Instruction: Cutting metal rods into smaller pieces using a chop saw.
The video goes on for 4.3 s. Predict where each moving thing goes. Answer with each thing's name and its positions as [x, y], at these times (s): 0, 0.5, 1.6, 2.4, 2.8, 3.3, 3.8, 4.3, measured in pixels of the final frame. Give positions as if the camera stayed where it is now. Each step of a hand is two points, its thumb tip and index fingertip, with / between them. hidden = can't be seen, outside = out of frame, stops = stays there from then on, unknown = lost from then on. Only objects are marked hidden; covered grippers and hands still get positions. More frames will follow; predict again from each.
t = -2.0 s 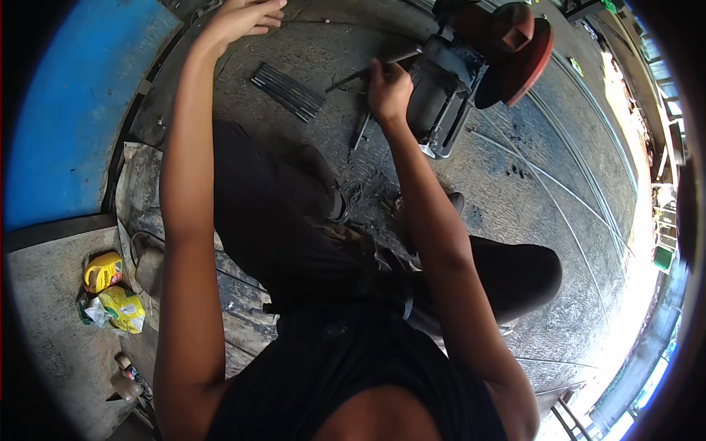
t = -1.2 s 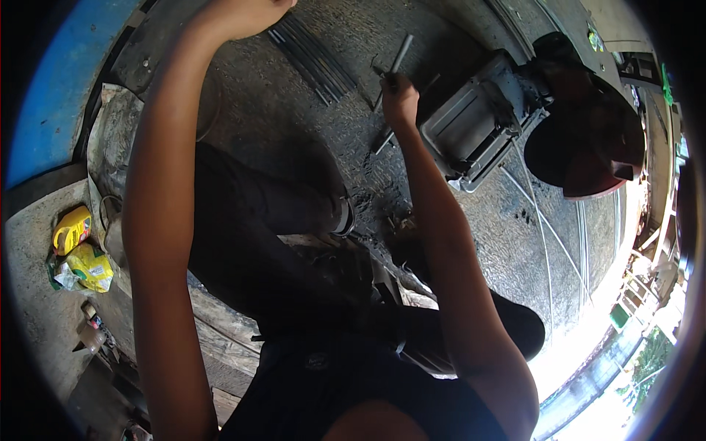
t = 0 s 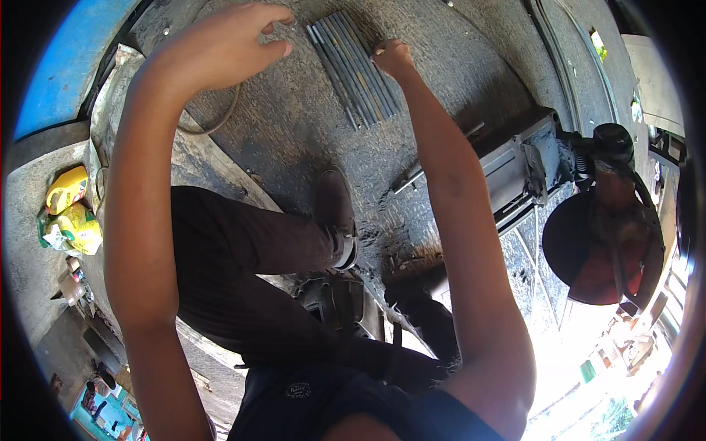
long metal rod: [536, 259] [536, 259] [536, 259] [536, 259] [536, 259] [536, 259] [519, 278] [523, 283]
left hand: [287, 47]/[286, 17] [290, 51]/[286, 17] [379, 48]/[374, 2] [590, 258]/[612, 227] [610, 268]/[635, 229] [605, 237]/[624, 202] [569, 185]/[591, 157] [630, 284]/[659, 281]
right hand: [371, 56]/[377, 50] [368, 60]/[371, 53] [373, 195]/[372, 194] [483, 245]/[478, 237] [466, 263]/[465, 254] [501, 257]/[499, 257] [531, 250]/[527, 244] [537, 253]/[532, 249]

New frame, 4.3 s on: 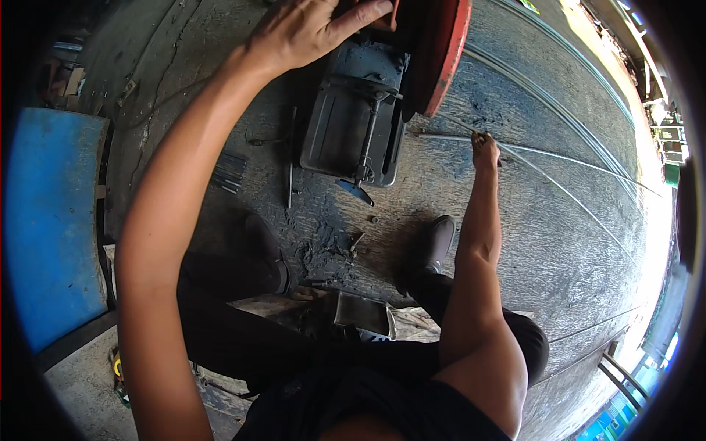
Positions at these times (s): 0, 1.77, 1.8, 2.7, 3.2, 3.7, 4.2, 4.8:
long metal rod: [534, 168] [522, 159] [520, 159] [509, 155] [504, 152] [512, 157] stops
left hand: [383, 8]/outside outside outside outside outside outside outside [182, 161]/[174, 131]
right hand: [483, 131]/[478, 133] [431, 104]/[428, 107] [434, 106]/[430, 109] [471, 128]/[466, 128] [463, 123]/[456, 125] [465, 130]/[459, 131] [437, 154]/[436, 151] [286, 179]/[293, 177]

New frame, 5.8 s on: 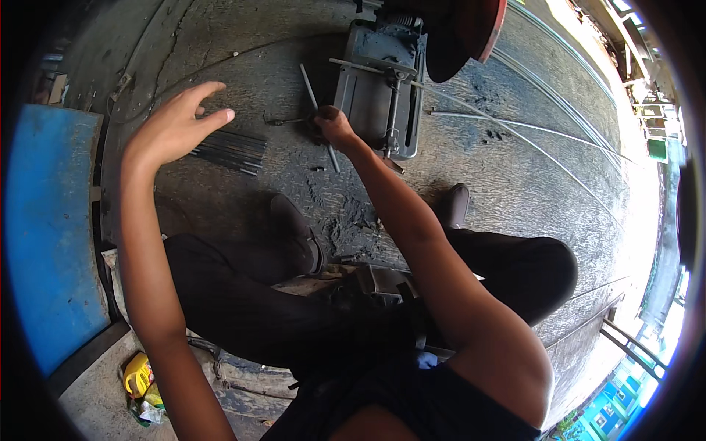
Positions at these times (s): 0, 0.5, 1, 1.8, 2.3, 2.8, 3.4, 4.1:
short metal rod: [320, 117] [310, 66] [368, 64] [366, 69] [369, 66] [371, 65] [373, 66] [376, 66]
right hand: [312, 118]/[313, 113] [314, 71]/[312, 65] [344, 63]/[346, 60] [357, 67]/[352, 59] [341, 65]/[339, 57] [342, 65]/[340, 55] [340, 65]/[343, 55] [337, 62]/[343, 57]

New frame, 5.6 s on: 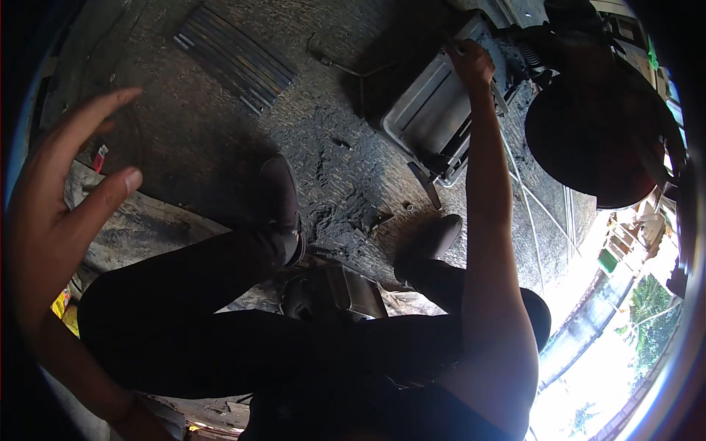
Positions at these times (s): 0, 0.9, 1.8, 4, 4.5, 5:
long metal rod: [525, 198] [525, 198] [525, 198] [541, 221] stops
left hand: [115, 183]/[123, 95] [124, 186]/[135, 76] [128, 183]/[138, 71] unknown
right hand: [445, 47]/[455, 43] [454, 50]/[473, 28] [453, 49]/[467, 31] [506, 150]/[500, 150] [505, 144]/[497, 143] [503, 143]/[496, 141]

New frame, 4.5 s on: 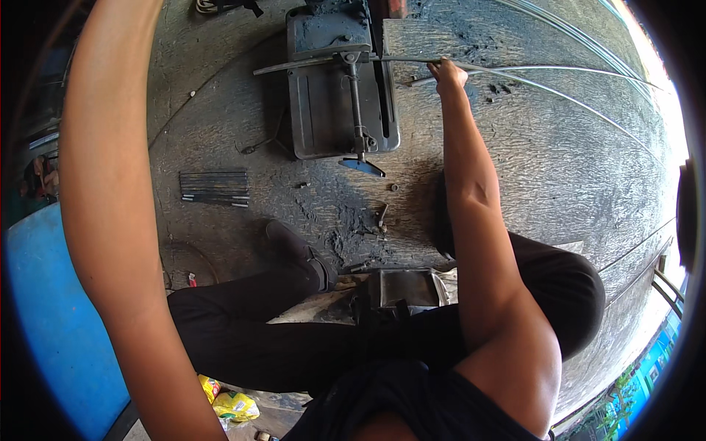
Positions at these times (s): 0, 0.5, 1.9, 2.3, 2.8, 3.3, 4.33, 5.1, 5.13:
long metal rod: [529, 83] [528, 84] [598, 133] [598, 133] [588, 119] [431, 64] [427, 63] [548, 92] [548, 92]
right hand: [441, 56]/[438, 62] [440, 57]/[436, 61] [399, 91]/[395, 88] [399, 91]/[396, 87] [398, 65]/[395, 68] [396, 52]/[390, 62] [397, 54]/[393, 62] [407, 79]/[402, 81] [411, 85]/[407, 87]

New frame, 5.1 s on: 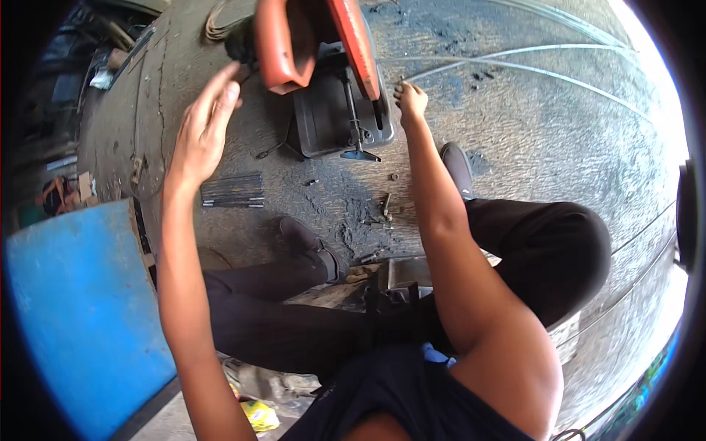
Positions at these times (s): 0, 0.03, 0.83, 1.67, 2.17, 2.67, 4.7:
left hand: [230, 78]/[228, 55] [221, 93]/[224, 72] [190, 156]/[178, 140] [173, 168]/[165, 153] [174, 182]/[165, 171] [175, 182]/[164, 166] [180, 149]/[179, 126]
right hand: [401, 75]/[397, 78] [406, 80]/[402, 83] [350, 139]/[351, 135] [294, 88]/[296, 80] [294, 78]/[290, 69] [294, 77]/[295, 69] [344, 12]/outside

